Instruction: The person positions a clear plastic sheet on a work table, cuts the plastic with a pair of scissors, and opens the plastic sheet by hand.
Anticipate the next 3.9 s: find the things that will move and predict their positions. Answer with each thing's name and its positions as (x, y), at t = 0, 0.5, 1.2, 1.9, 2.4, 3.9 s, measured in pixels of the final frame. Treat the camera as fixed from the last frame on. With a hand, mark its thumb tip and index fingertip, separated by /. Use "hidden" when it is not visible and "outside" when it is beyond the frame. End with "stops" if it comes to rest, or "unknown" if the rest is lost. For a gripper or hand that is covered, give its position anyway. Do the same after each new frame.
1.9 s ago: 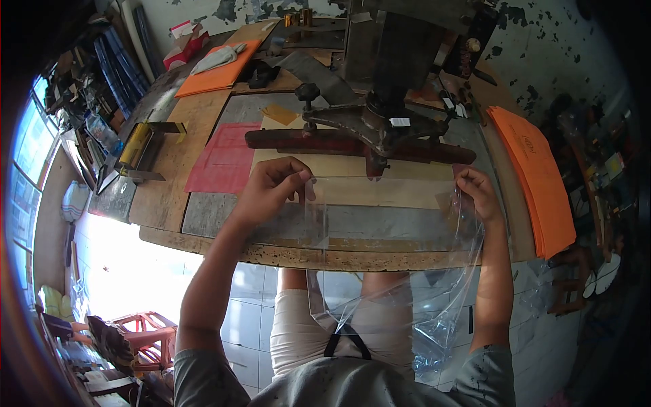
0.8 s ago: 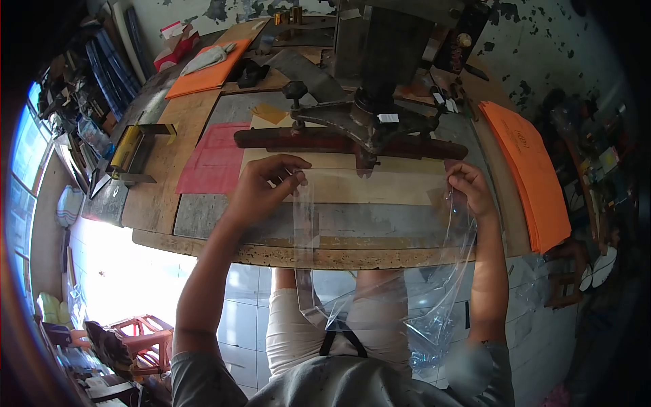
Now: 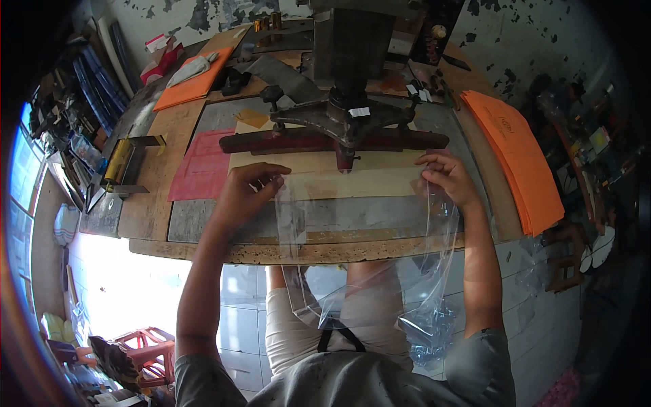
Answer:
clear plastic sheet: (364, 244) (366, 314) (377, 366) (380, 368) (379, 357) (388, 334)
left hand: (278, 185)/(283, 175) (312, 280)/(311, 262) (362, 343)/(353, 343) (365, 347)/(356, 344) (342, 335)/(331, 330) (323, 332)/(295, 299)
right hand: (425, 174)/(417, 165) (425, 274)/(423, 267) (418, 342)/(426, 334) (429, 342)/(437, 334) (437, 332)/(442, 322) (479, 288)/(472, 279)

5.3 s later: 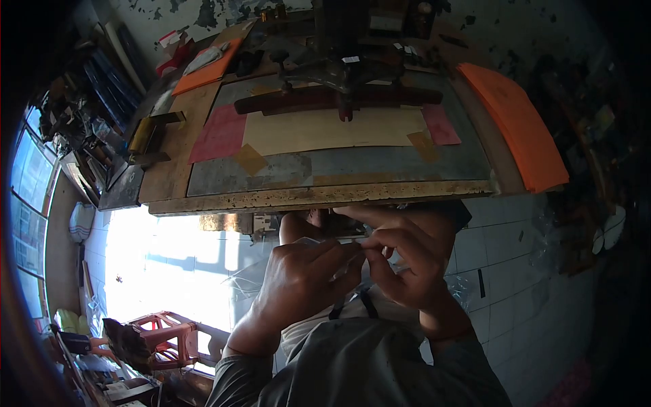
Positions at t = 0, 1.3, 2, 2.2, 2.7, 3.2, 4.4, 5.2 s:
clear plastic sheet: (361, 267) (355, 254) (356, 253) (356, 252) (370, 253) (355, 247) (353, 252) (360, 245)
left hand: (353, 260)/(356, 251) (363, 257)/(365, 249) (363, 255)/(364, 248) (364, 256)/(366, 246) (355, 246)/(359, 234) (353, 241)/(354, 237) (359, 246)/(357, 242) (337, 228)/(331, 223)
right hand: (368, 250)/(370, 240) (381, 243)/(383, 236) (380, 242)/(384, 235) (378, 241)/(384, 233) (405, 220)/(410, 210) (368, 239)/(368, 226) (367, 233)/(365, 232) (382, 238)/(384, 230)

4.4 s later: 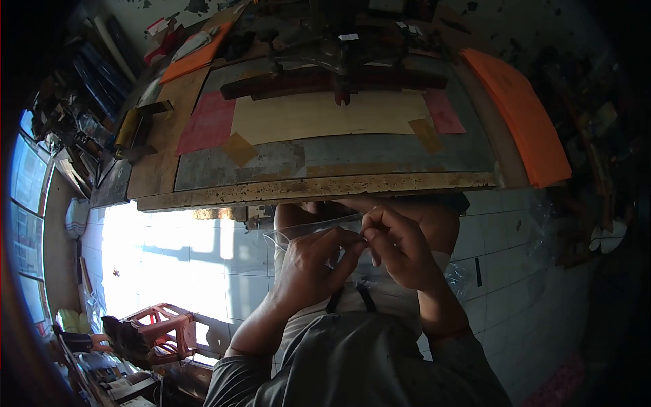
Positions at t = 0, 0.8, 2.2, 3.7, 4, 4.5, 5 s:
clear plastic sheet: (351, 254) (358, 247) (341, 246) (373, 248) (376, 248) (389, 231) (400, 228)
left hand: (357, 247)/(355, 243) (332, 228)/(327, 222) (238, 201)/(220, 195) (367, 236)/(364, 230) (376, 236)/(374, 229) (372, 246)/(372, 242) (379, 250)/(377, 247)
right hand: (366, 234)/(364, 232) (383, 239)/(385, 231) (427, 220)/(427, 211) (399, 235)/(394, 238) (391, 239)/(389, 239) (385, 257)/(387, 250) (387, 260)/(392, 254)

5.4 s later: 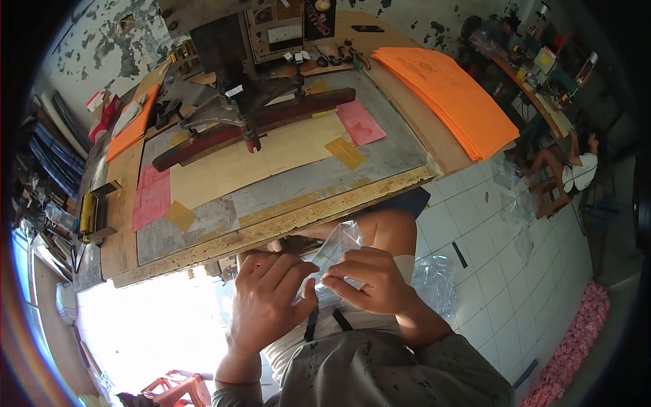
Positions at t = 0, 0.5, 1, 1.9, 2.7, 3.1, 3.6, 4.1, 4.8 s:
clear plastic sheet: (330, 259) (330, 271) (303, 231) (285, 246) (288, 262) (283, 270) (292, 261) (277, 282) (316, 262)
left hand: (310, 281)/(308, 278) (307, 259)/(305, 257) (325, 291)/(315, 281) (322, 263)/(343, 251) (237, 254)/(263, 250) (188, 261)/(209, 252) (244, 276)/(221, 234) (316, 314)/(325, 303) (201, 266)/(229, 235)
right hand: (327, 282)/(331, 276) (330, 268)/(334, 261) (386, 196)/(380, 180) (366, 215)/(363, 203) (351, 311)/(332, 221) (355, 292)/(337, 253) (360, 266)/(353, 247) (343, 293)/(335, 250) (409, 245)/(398, 227)

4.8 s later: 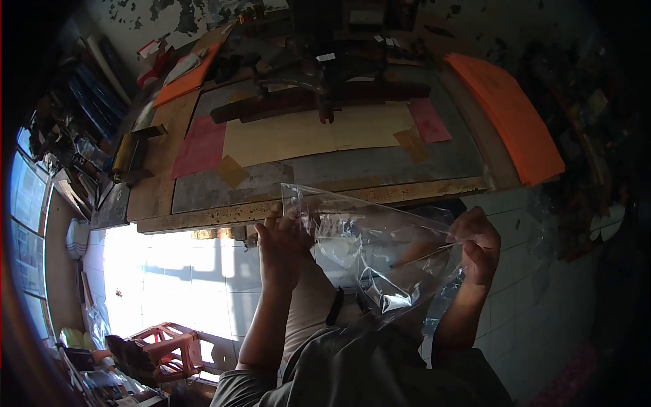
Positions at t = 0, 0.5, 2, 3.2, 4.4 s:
clear plastic sheet: (376, 244) (373, 256) (361, 253) (351, 253) (363, 248)
left hand: (251, 225)/(282, 200) (301, 213)/(304, 211) (364, 247)/(366, 248) (319, 261)/(321, 259) (331, 253)/(331, 251)
right hand: (468, 246)/(459, 227) (448, 220)/(445, 207) (384, 237)/(385, 212) (409, 55)/(406, 50) (397, 55)/(405, 51)

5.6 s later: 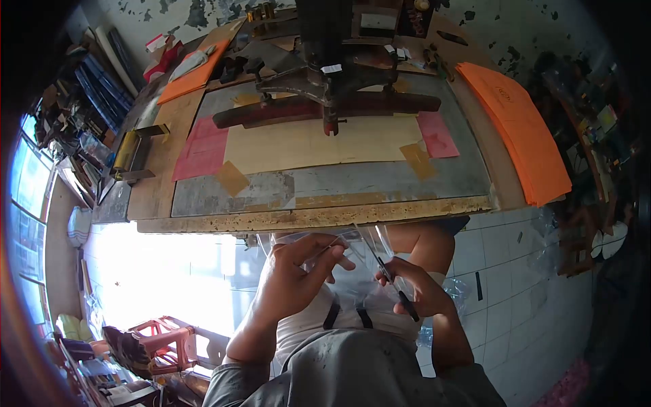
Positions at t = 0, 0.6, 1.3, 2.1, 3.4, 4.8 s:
clear plastic sheet: (351, 265) (326, 269) (315, 270) (324, 272) (329, 271) (367, 292)
black-handled scissors: (392, 280) (373, 281) (371, 281) (373, 287) (372, 277) (456, 243)
left hand: (340, 248)/(343, 248) (333, 270)/(334, 267) (332, 273)/(333, 274) (337, 280)/(338, 271) (355, 288)/(355, 280) (354, 263)/(357, 253)
right hand: (386, 312)/(381, 277) (374, 316)/(390, 288) (372, 313)/(390, 294) (369, 325)/(389, 288) (370, 318)/(395, 291) (403, 284)/(412, 268)

